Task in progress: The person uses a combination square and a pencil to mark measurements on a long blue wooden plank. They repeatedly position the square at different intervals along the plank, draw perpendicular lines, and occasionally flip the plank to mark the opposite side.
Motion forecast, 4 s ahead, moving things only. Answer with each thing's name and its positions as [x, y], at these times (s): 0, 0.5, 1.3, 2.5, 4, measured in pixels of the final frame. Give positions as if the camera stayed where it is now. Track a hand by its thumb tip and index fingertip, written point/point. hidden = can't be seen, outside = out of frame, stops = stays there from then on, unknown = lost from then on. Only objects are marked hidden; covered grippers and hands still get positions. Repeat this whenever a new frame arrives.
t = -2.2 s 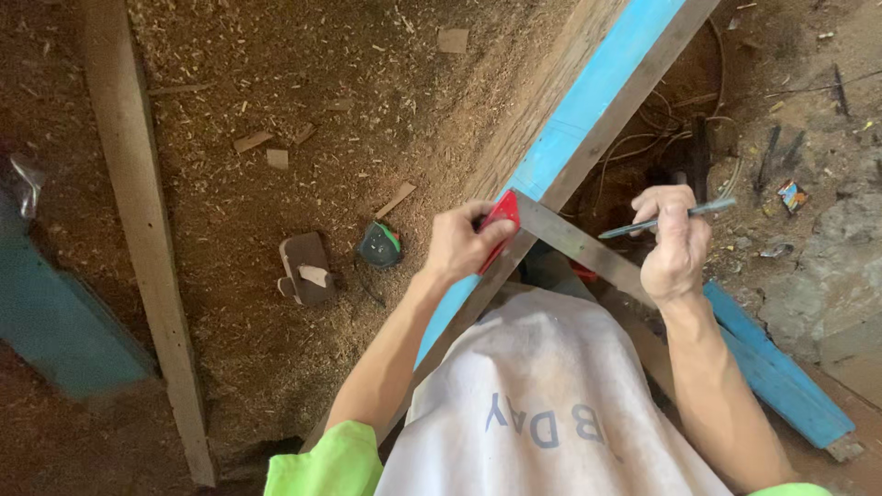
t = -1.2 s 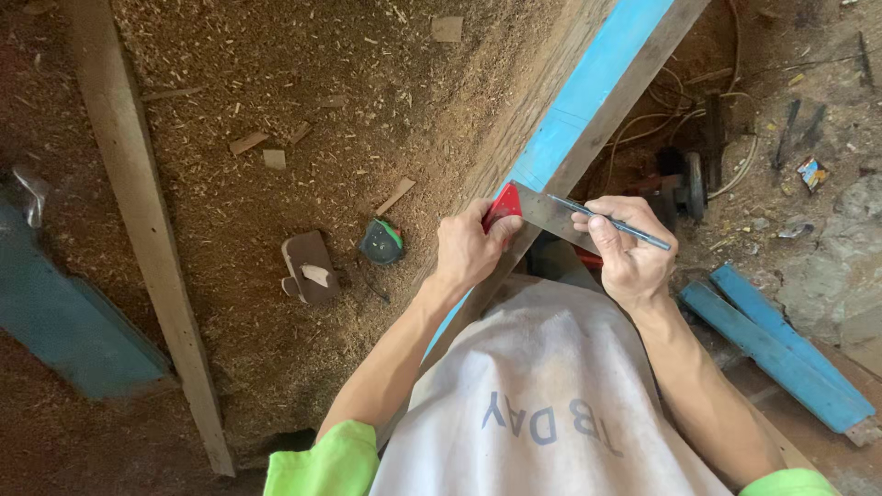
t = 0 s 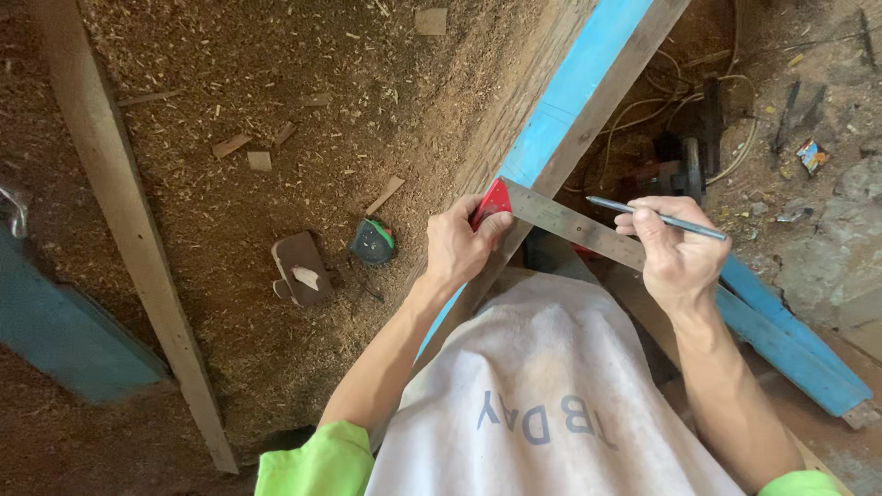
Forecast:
metal square with red handle: [540, 214] [538, 210] [535, 208] [569, 191] [582, 166]
dark pencil: [656, 218] [643, 220] [590, 214] [693, 203] [692, 152]
left hand: [509, 216]/[495, 207] [509, 213]/[494, 205] [510, 216]/[492, 207] [531, 193]/[511, 185] [550, 172]/[529, 163]
right hand: [642, 211]/[638, 206] [632, 212]/[626, 210] [577, 209]/[578, 200] [681, 195]/[676, 200] [671, 147]/[671, 146]

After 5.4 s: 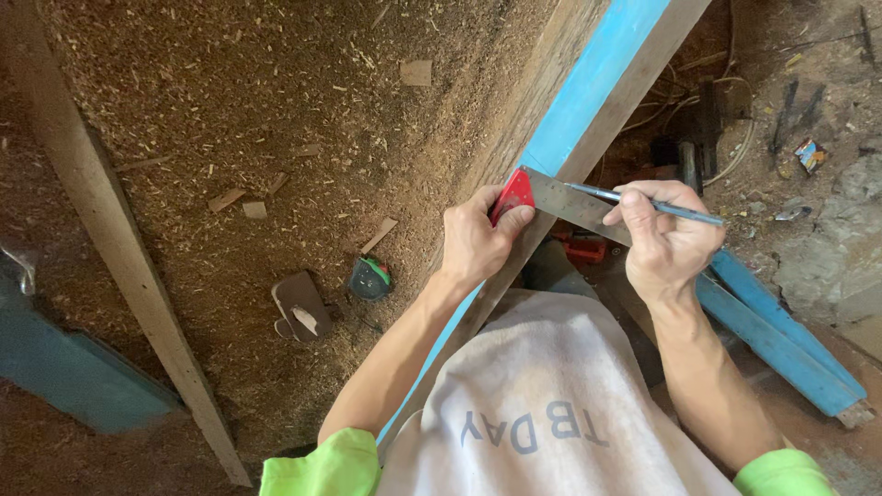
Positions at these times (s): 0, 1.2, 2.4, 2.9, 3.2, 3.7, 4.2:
metal square with red handle: [560, 201] [548, 200] [466, 181] [403, 334] [465, 342] [522, 410] [479, 437]
dark pencil: [645, 203] [616, 207] [577, 199] [387, 311] [417, 327] [459, 402] [410, 427]
long wooden plank with blue side: [549, 165] [549, 165] [538, 166] [514, 239] [526, 277] [512, 370] [518, 396]
left hand: [529, 211]/[513, 192] [523, 210]/[505, 196] [471, 355]/[454, 338] [502, 284]/[488, 280] [520, 321]/[504, 315] [537, 377]/[522, 373] [558, 391]/[528, 401]
right hand: [631, 193]/[629, 195] [604, 204]/[608, 194] [553, 248]/[561, 228] [396, 322]/[401, 307] [431, 333]/[441, 320] [473, 412]/[470, 392] [433, 430]/[436, 420]

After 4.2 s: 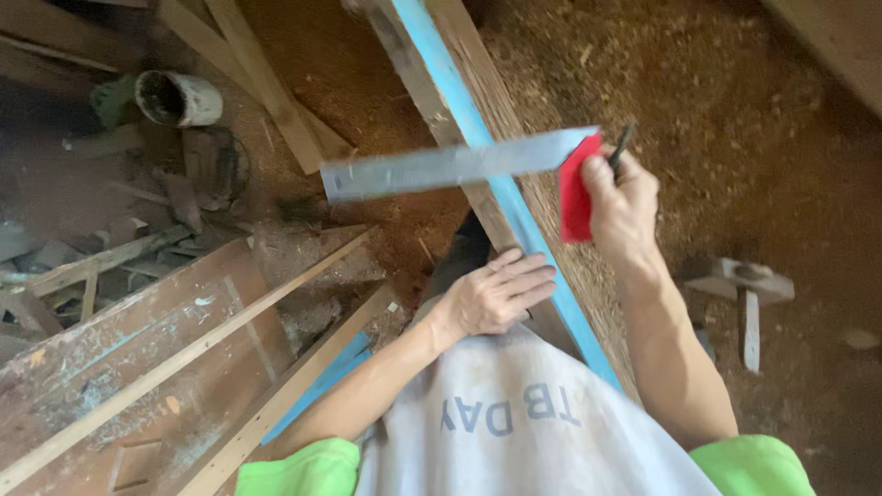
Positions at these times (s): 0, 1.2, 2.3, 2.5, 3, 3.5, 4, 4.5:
metal square with red handle: [503, 160] [487, 250] [485, 240] [484, 242] [485, 239] [486, 239] [480, 232] [483, 217]
dark pencil: [619, 149] [576, 234] [654, 180] [554, 193] [522, 183] [579, 154] [598, 155] [576, 150]
left hand: [522, 308]/[544, 288] [595, 302]/[555, 232] [596, 284]/[558, 221] [596, 285]/[560, 224] [595, 286]/[557, 227] [598, 278]/[559, 217] [594, 265]/[553, 207] [601, 256]/[562, 194]
right hand: [588, 161]/[579, 159] [563, 246]/[559, 232] [636, 169]/[613, 171] [537, 199]/[534, 193] [508, 190]/[510, 190] [560, 154]/[561, 156] [579, 147]/[583, 146] [556, 148]/[556, 147]

